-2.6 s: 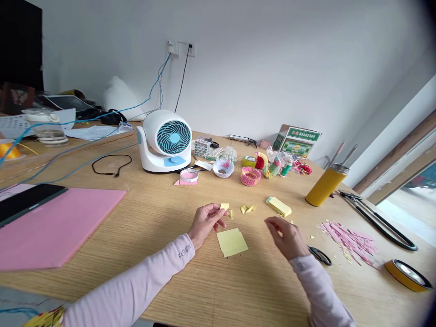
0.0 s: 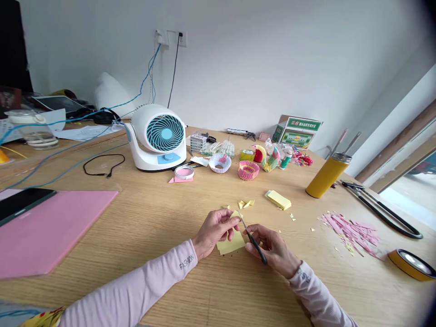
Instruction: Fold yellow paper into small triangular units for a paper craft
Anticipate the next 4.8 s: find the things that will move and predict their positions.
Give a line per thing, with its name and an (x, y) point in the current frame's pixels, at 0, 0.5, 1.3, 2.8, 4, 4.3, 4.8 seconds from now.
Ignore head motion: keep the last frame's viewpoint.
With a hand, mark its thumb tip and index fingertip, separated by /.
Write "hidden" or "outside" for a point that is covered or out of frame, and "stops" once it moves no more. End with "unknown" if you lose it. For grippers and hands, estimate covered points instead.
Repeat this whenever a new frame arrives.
black-handled scissors: (253, 240) (274, 245) (299, 254) (282, 230) stops
small folded yellow paper piece: (236, 215) (255, 217) (277, 223) (233, 211) (236, 213) (236, 214) (236, 219)
left hand: (242, 219)/(237, 226) (263, 223)/(257, 228) (286, 228)/(279, 233) (232, 211)/(238, 212) (239, 218)/(237, 216) (237, 215)/(237, 218) (235, 214)/(237, 221)
right hand: (245, 247)/(244, 236) (265, 250)/(262, 239) (286, 256)/(284, 249) (234, 215)/(237, 219) (238, 216)/(241, 216) (237, 217)/(240, 213) (239, 219)/(240, 220)

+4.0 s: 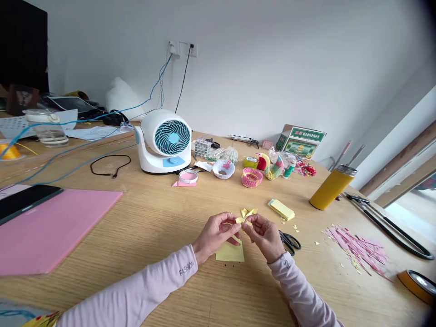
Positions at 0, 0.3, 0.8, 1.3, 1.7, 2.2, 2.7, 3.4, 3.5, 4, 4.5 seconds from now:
left hand: (244, 227)/(241, 225) (242, 223)/(241, 226) (239, 222)/(241, 230) (241, 223)/(242, 228) (239, 218)/(237, 222) (241, 225)/(243, 227) (241, 226)/(241, 230) (241, 223)/(239, 227) (241, 223)/(239, 228) (238, 220)/(237, 226) (242, 227)/(239, 227)
right hand: (243, 224)/(245, 225) (241, 225)/(244, 222) (243, 228)/(244, 228) (243, 223)/(244, 215) (243, 224)/(247, 217) (243, 226)/(242, 225) (243, 229)/(243, 221) (245, 225)/(244, 227) (244, 225)/(243, 226) (243, 227)/(241, 227) (241, 226)/(240, 223)

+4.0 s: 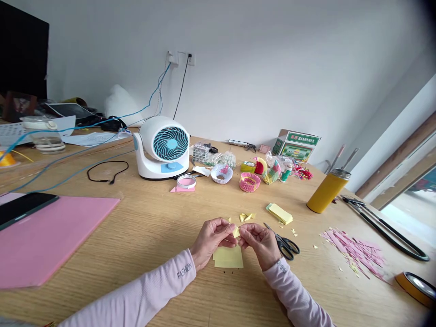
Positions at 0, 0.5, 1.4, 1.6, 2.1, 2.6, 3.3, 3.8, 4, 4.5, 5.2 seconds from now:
left hand: (237, 225)/(236, 232) (241, 232)/(237, 233) (235, 230)/(238, 230) (237, 230)/(238, 231) (240, 231)/(237, 232) (239, 232)/(243, 232) (240, 235)/(243, 236) (240, 237)/(244, 236) (240, 238)/(243, 238) (240, 235)/(244, 235) (237, 229)/(238, 237)

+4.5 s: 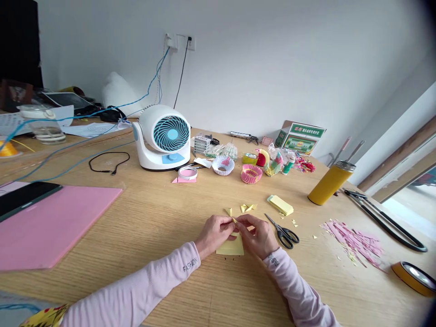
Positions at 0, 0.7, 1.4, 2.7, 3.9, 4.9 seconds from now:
left hand: (241, 225)/(245, 225) (238, 218)/(239, 226) (239, 221)/(240, 231) (237, 215)/(236, 223) (238, 214)/(238, 222) (239, 221)/(236, 227)
right hand: (239, 225)/(235, 223) (239, 222)/(239, 220) (238, 226)/(237, 227) (239, 218)/(233, 212) (243, 216)/(237, 208) (241, 219)/(235, 211)

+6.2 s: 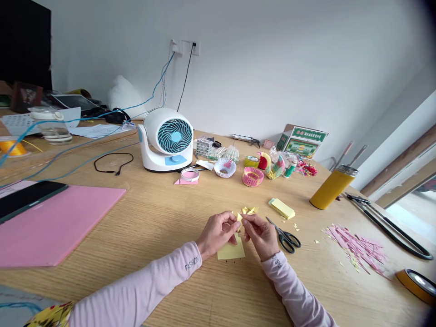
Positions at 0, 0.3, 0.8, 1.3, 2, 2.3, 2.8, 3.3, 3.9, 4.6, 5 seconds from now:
small folded yellow paper piece: (239, 219) (239, 220) (241, 223) (242, 223) (256, 210) stops
yellow paper sheet: (232, 250) (232, 250) (232, 250) (232, 250) (232, 250) (230, 246) (230, 228) (239, 222) (242, 221) (239, 225) (242, 231)
left hand: (243, 223)/(239, 228) (243, 223)/(239, 227) (243, 222)/(241, 224) (244, 227)/(240, 227) (237, 227)/(228, 225) (235, 244)/(224, 233) (240, 233)/(231, 226) (238, 219)/(232, 218) (234, 215)/(240, 221) (240, 222)/(231, 210) (242, 225)/(237, 220)
right hand: (242, 221)/(238, 217) (243, 224)/(239, 218) (243, 224)/(243, 221) (243, 226)/(243, 227) (262, 208)/(262, 202) (252, 221)/(247, 213) (239, 230)/(236, 229) (248, 220)/(248, 223) (250, 222)/(251, 222) (242, 224)/(240, 225) (243, 221)/(237, 225)

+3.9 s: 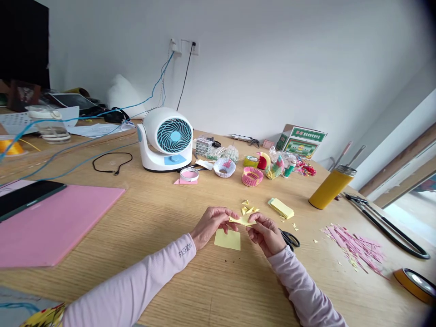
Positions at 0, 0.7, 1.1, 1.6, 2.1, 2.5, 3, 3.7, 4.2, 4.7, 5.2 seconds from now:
yellow paper sheet: (242, 221) (239, 224) (242, 231) (240, 226) (237, 224) (240, 228) (243, 227) (259, 223) (243, 235) (238, 219) (241, 228)
left hand: (234, 215)/(239, 221) (240, 221)/(231, 210) (241, 225)/(236, 220) (239, 217)/(232, 217) (239, 217)/(235, 219) (242, 225)/(238, 226) (246, 225)/(244, 228) (243, 223)/(240, 230) (247, 229)/(240, 232) (239, 217)/(235, 222) (241, 223)/(236, 228)
right hand: (249, 221)/(251, 222) (242, 224)/(239, 224) (242, 220)/(237, 225) (241, 221)/(240, 229) (241, 225)/(242, 231) (246, 217)/(248, 221) (241, 221)/(244, 222) (259, 211)/(259, 216) (245, 216)/(246, 227) (243, 223)/(243, 225) (243, 223)/(242, 224)

